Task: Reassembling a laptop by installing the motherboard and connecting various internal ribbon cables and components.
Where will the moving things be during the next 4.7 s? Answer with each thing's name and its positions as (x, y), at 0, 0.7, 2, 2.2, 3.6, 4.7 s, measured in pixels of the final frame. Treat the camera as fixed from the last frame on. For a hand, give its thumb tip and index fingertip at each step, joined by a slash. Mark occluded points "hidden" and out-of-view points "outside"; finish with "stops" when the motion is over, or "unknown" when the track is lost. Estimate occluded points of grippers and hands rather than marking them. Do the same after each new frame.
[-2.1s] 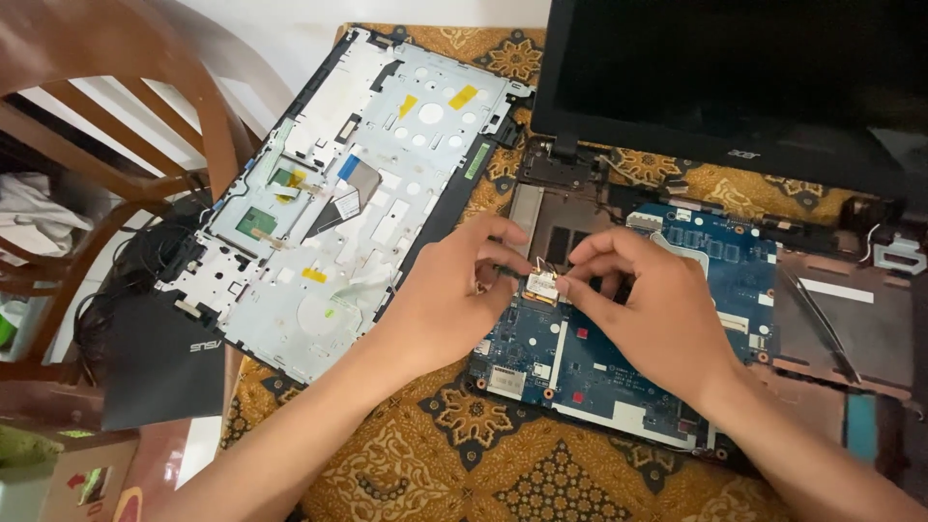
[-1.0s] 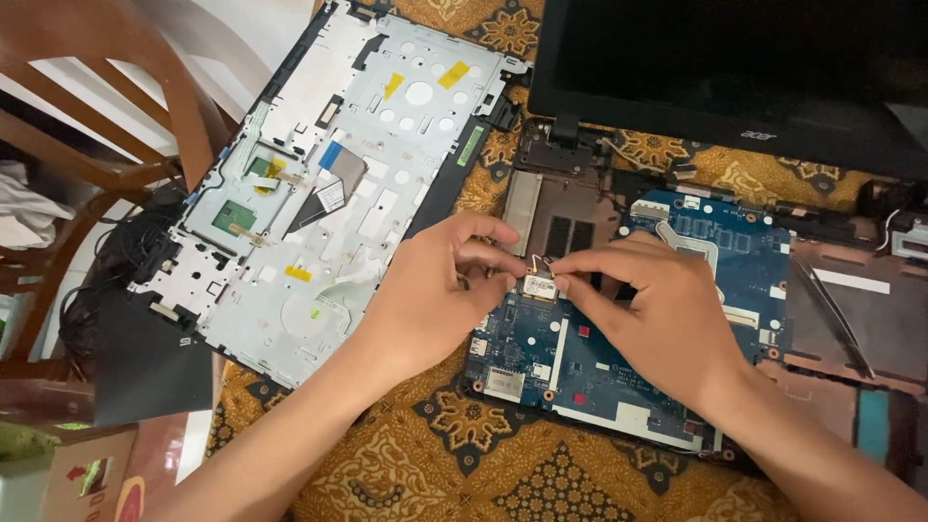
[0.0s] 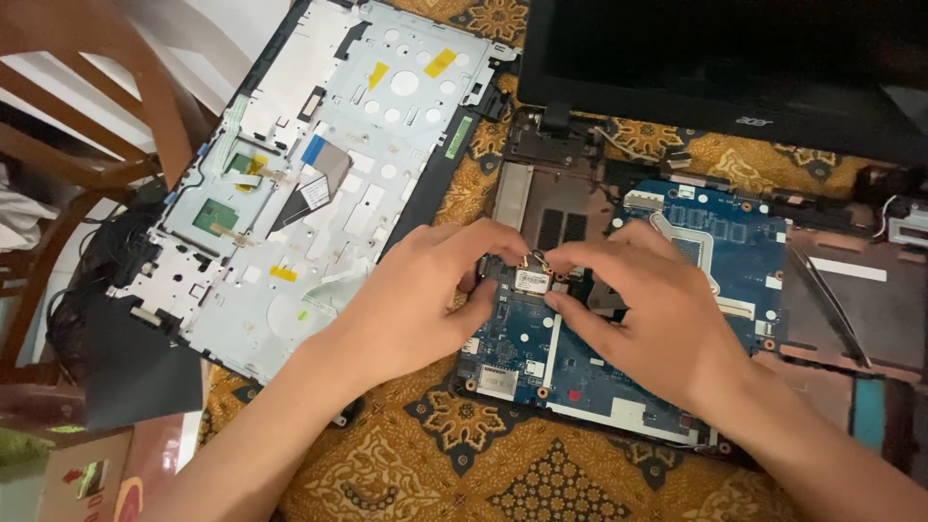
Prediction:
left hand: (489, 284)/(524, 257) (500, 289)/(525, 260) (490, 308)/(543, 286) (490, 315)/(539, 290) (576, 389)/(544, 305) (697, 451)/(748, 438)
right hand: (555, 304)/(549, 256) (553, 309)/(542, 262) (662, 289)/(634, 252) (730, 320)/(712, 276) (753, 391)/(733, 297) (743, 487)/(737, 445)

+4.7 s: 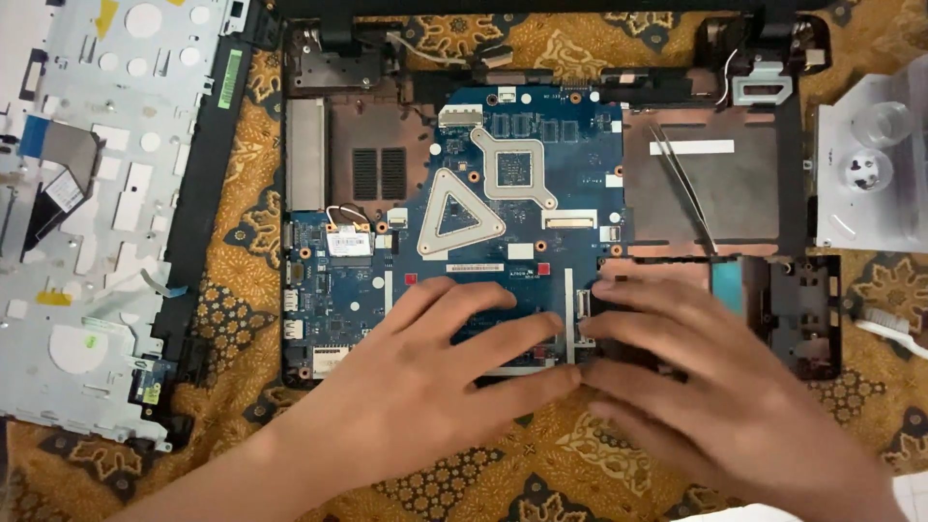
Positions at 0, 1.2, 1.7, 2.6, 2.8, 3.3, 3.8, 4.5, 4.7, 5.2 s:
left hand: (530, 394)/(565, 374) (543, 377)/(553, 374) (554, 367)/(547, 374) (559, 369)/(558, 374) (560, 363)/(561, 367) (562, 370)/(562, 370) (529, 398)/(544, 392) (530, 399)/(533, 391) (519, 418)/(528, 378) (496, 407)/(500, 321)
right hand: (590, 414)/(577, 374) (602, 414)/(565, 374) (602, 404)/(573, 380) (603, 406)/(572, 375) (600, 406)/(572, 372) (602, 411)/(569, 384) (611, 412)/(570, 384) (592, 409)/(559, 386) (632, 357)/(600, 308) (630, 276)/(607, 204)

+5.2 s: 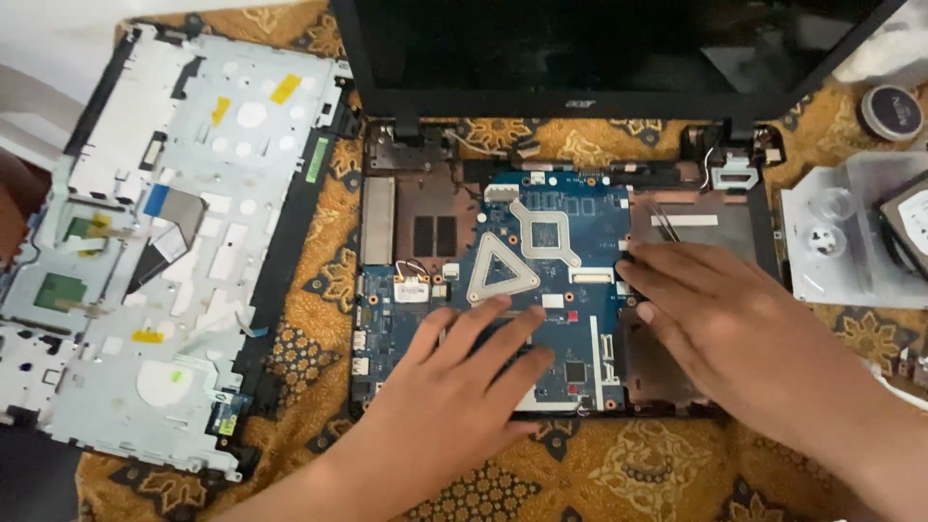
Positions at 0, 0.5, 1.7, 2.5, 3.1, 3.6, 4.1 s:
small round clear screw container: (826, 241) (826, 241) (826, 241) (826, 241) (826, 241) (819, 235) (564, 294)
left hand: (538, 437)/(544, 357) (543, 441)/(546, 361) (559, 397)/(550, 355) (529, 401)/(537, 361) (460, 428)/(475, 376) (526, 402)/(531, 374) (547, 454)/(546, 417)
right hand: (647, 322)/(624, 264) (639, 245)/(612, 201) (650, 205)/(625, 182) (824, 256)/(832, 220) (898, 282)/(847, 230) (843, 269)/(833, 215) (587, 314)/(575, 275)

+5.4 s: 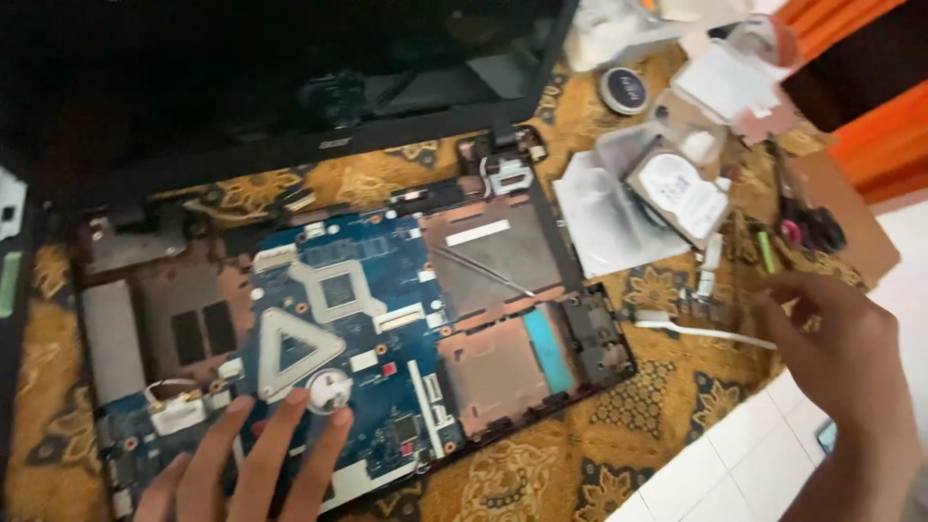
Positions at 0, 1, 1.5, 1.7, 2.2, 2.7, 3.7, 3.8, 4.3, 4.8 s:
small round clear screw container: (329, 389) (329, 389) (329, 389) (329, 389) (328, 376) (334, 373) (330, 379) (330, 378) (332, 379) (312, 380)
green precision screwdriver: (767, 254) (554, 279) (385, 299) (393, 296) (393, 306) (384, 302) (391, 304) (389, 307) (394, 317) (383, 312)
left hand: (366, 495)/(346, 403) outside/(326, 416) outside/(311, 412) (340, 481)/(318, 414) (344, 457)/(327, 402) (341, 437)/(334, 386) (324, 440)/(328, 393) (326, 441)/(328, 389) (319, 440)/(317, 387) (324, 487)/(304, 395)
right hand: (765, 303)/(762, 293) (498, 219)/(496, 221) (373, 314)/(384, 303) (382, 310)/(389, 297) (382, 329)/(389, 293) (373, 316)/(389, 303) (375, 321)/(395, 297) (373, 325)/(393, 298) (382, 339)/(384, 309) (382, 321)/(392, 299)

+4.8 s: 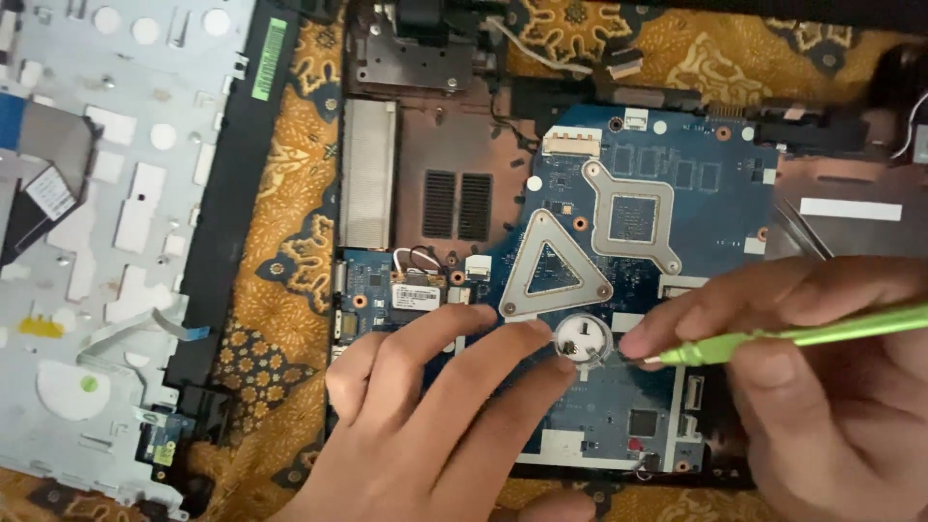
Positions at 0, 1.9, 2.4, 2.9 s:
green precision screwdriver: (805, 335) (834, 365) (762, 364) (766, 375)
left hand: (585, 499)/(579, 364) (531, 442)/(543, 410) (555, 486)/(574, 408) (548, 479)/(575, 393)
right hand: (761, 332)/(788, 304) (870, 411)/(764, 352) (707, 358)/(769, 320) (719, 367)/(772, 324)

